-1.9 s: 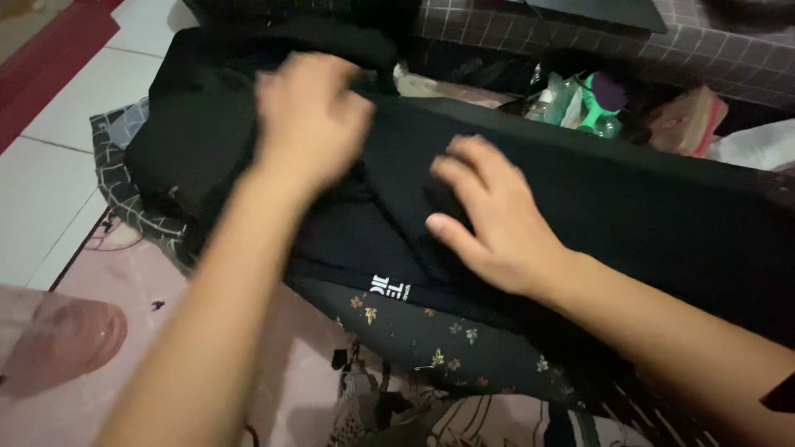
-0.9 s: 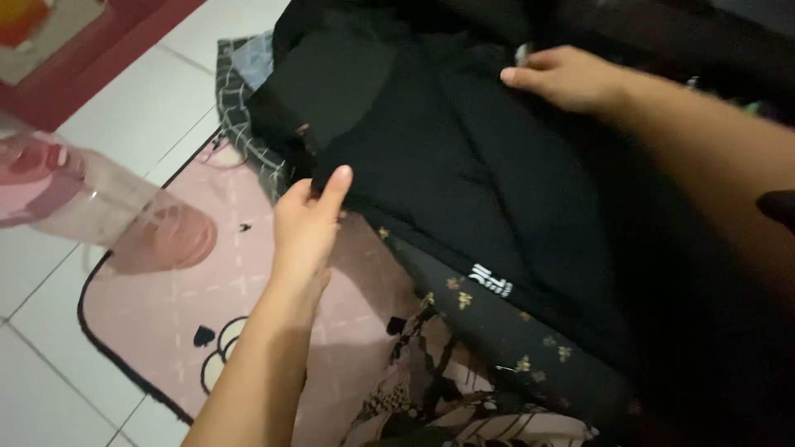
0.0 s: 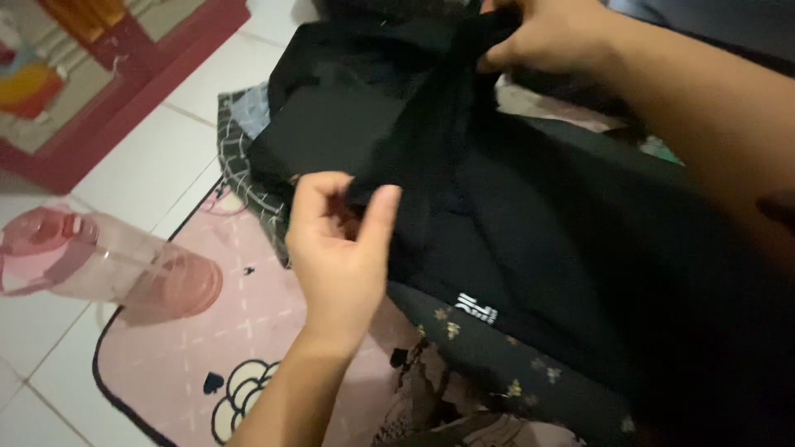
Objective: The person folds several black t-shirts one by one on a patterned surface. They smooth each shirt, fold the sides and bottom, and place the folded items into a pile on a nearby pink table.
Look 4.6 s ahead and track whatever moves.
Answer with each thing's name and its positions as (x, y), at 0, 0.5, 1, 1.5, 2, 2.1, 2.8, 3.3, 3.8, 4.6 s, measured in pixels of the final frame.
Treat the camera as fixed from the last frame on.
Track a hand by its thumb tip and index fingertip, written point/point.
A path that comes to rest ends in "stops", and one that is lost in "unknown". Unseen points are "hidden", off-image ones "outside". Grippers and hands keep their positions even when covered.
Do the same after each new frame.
black t-shirt with small Void Atelier logo: (547, 230) (742, 260) outside outside outside outside (687, 277) (672, 291) (727, 319) (703, 341)
left hand: (392, 189)/(362, 185) outside outside outside outside outside (542, 234)/(510, 224) (535, 361)/(521, 360) (557, 367)/(551, 390) (555, 370)/(508, 370)
right hand: (488, 61)/(480, 36) outside outside outside outside outside outside outside outside outside

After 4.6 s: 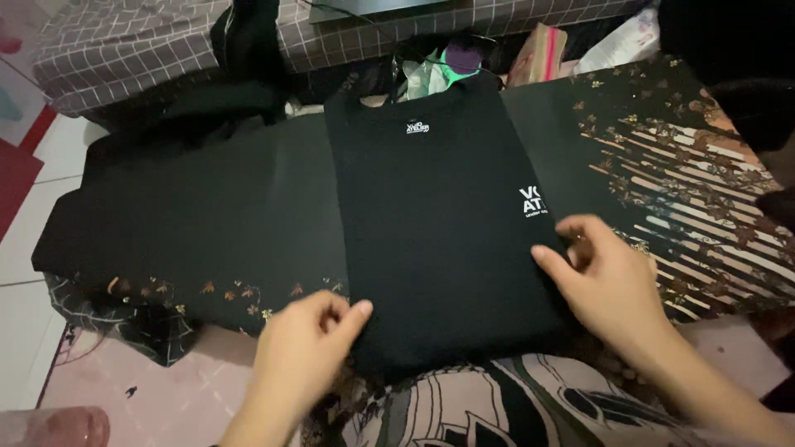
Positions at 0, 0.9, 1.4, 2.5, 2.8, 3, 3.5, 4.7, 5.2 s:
black t-shirt with small Void Atelier logo: (445, 230) (455, 223) (439, 204) (443, 228) (441, 231) (443, 224) (411, 199) outside outside
left hand: (365, 308)/(343, 329) (350, 113)/(330, 101) (447, 225)/(418, 177) (402, 288)/(350, 230) (395, 296)/(347, 273) (355, 275)/(387, 268) (458, 183)/(499, 168) outside outside
right hand: (538, 253)/(566, 232) (490, 110)/(492, 97) (449, 225)/(472, 169) (502, 252)/(521, 183) (462, 370)/(425, 292) (484, 314)/(429, 266) (436, 289)/(388, 238) outside outside

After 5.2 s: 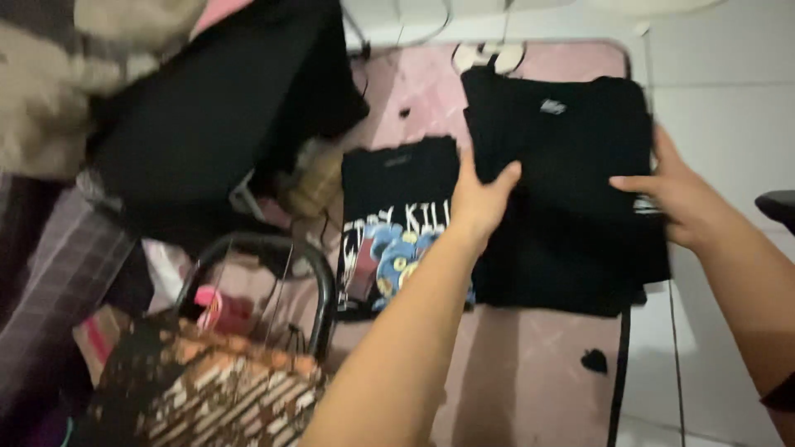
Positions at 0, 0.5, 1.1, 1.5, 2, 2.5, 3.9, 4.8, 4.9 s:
black t-shirt with small Void Atelier logo: (565, 192) (560, 188) (566, 179) (563, 182) (560, 175) (520, 182) (520, 182) hidden hidden
black t-shirt with New York print: (230, 124) (230, 124) (230, 124) (230, 124) (230, 124) (230, 124) (243, 89) (147, 410) outside
left hand: (519, 176)/(471, 145) (514, 245)/(483, 208) (486, 217)/(477, 222) (527, 274)/(514, 233) (514, 257)/(494, 235) (301, 143)/(300, 139) (184, 150)/(135, 142) outside outside
right hand: (618, 191)/(646, 126) (626, 215)/(643, 190) (626, 255)/(636, 247) (571, 243)/(586, 198) (536, 233)/(547, 198) (332, 139)/(339, 128) (269, 132)/(250, 114) (219, 366)/(183, 366) (228, 432)/(190, 436)

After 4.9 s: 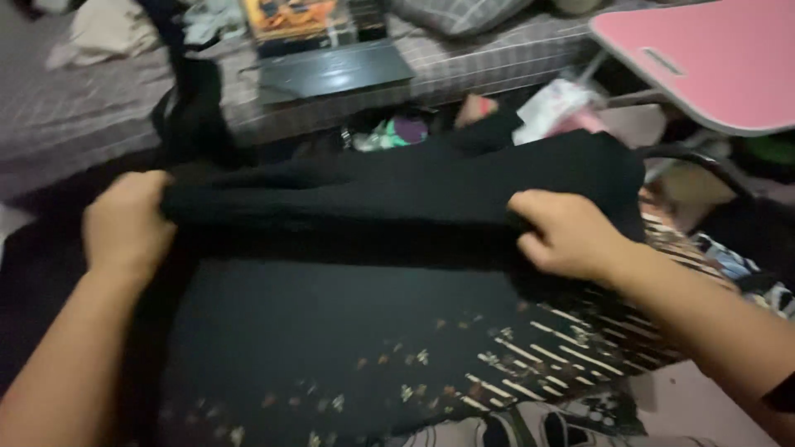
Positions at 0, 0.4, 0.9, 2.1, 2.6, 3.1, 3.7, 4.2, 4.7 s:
black t-shirt with New York print: (404, 199) (302, 290) (387, 297) (381, 302) (372, 295) (366, 296) (376, 299) (369, 312) (369, 312)
left hand: (166, 209)/(169, 188) outside outside/(151, 423) (125, 271)/(85, 242) (69, 318)/(28, 308) (63, 334)/(58, 329) (63, 376)/(35, 389) (261, 298)/(230, 260) (181, 311)/(147, 274)
right hand: (529, 235)/(519, 210) (532, 279)/(496, 251) (607, 368)/(600, 353) (552, 144)/(559, 111) (590, 184)/(596, 177) (589, 229)/(587, 223) (660, 292)/(662, 278) (525, 239)/(552, 176) (538, 253)/(550, 202)

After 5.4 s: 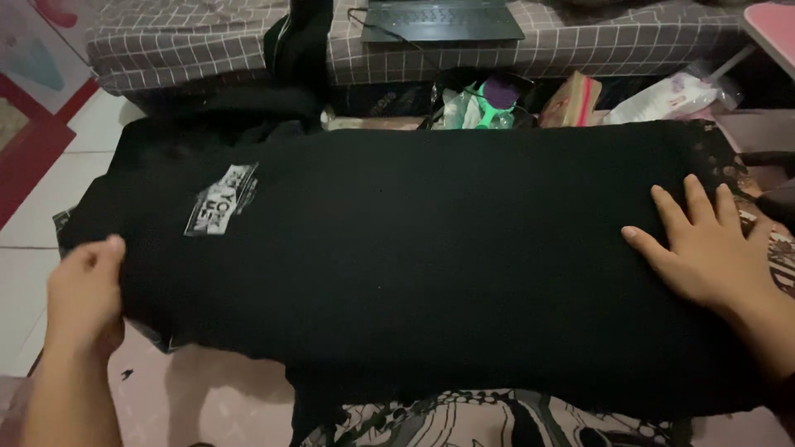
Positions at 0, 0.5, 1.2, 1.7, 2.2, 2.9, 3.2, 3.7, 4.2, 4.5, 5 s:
black t-shirt with New York print: (416, 261) (426, 258) (415, 251) (425, 251) (440, 256) (426, 258) (426, 258) (427, 255) (449, 254) (449, 254) (453, 267)
left hand: (116, 239)/(121, 251) (202, 169)/(177, 148) (350, 164)/(341, 142) (303, 147)/(286, 128) (207, 145)/(199, 147) (375, 230)/(357, 183) (239, 232)/(217, 188) (115, 246)/(123, 272) (351, 219)/(328, 172) (374, 261)/(335, 215) (403, 390)/(414, 362)
right hand: (630, 234)/(664, 189) (637, 237)/(674, 192) (572, 219)/(601, 170) (592, 170)/(609, 129) (672, 159)/(692, 131) (521, 240)/(542, 188) (587, 232)/(614, 185) (601, 250)/(632, 204) (545, 260)/(568, 197) (503, 328)/(494, 259) (505, 396)/(514, 368)

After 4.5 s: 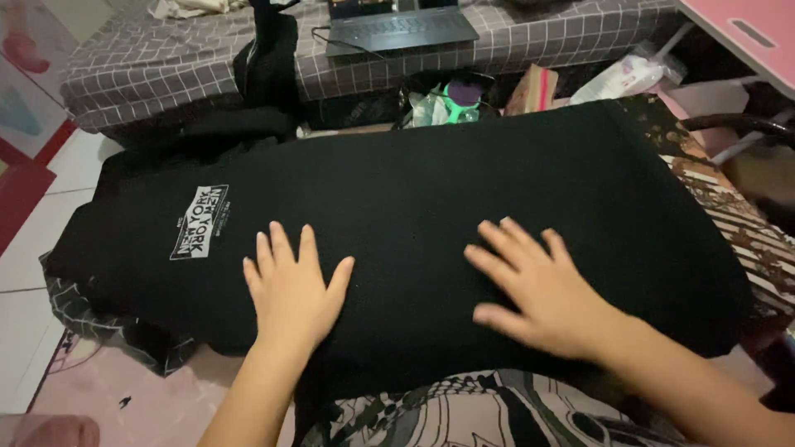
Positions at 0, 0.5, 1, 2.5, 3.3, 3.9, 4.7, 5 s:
black t-shirt with New York print: (410, 248) (421, 257) (409, 265) (418, 246) (402, 199) (344, 215) (319, 211) (325, 212)
left hand: (356, 264)/(316, 223) (391, 386)/(399, 356) (363, 365)/(373, 341) (101, 412)/(116, 372) (180, 205)/(162, 206) (132, 233)/(143, 230) (66, 261)/(72, 263) (133, 252)/(131, 260)
right hand: (484, 318)/(471, 252) (491, 384)/(496, 355) (486, 336)/(465, 318) (672, 281)/(636, 260) (651, 270)/(637, 197) (416, 199)/(431, 190) (392, 210)/(414, 221) (393, 213)/(411, 220)

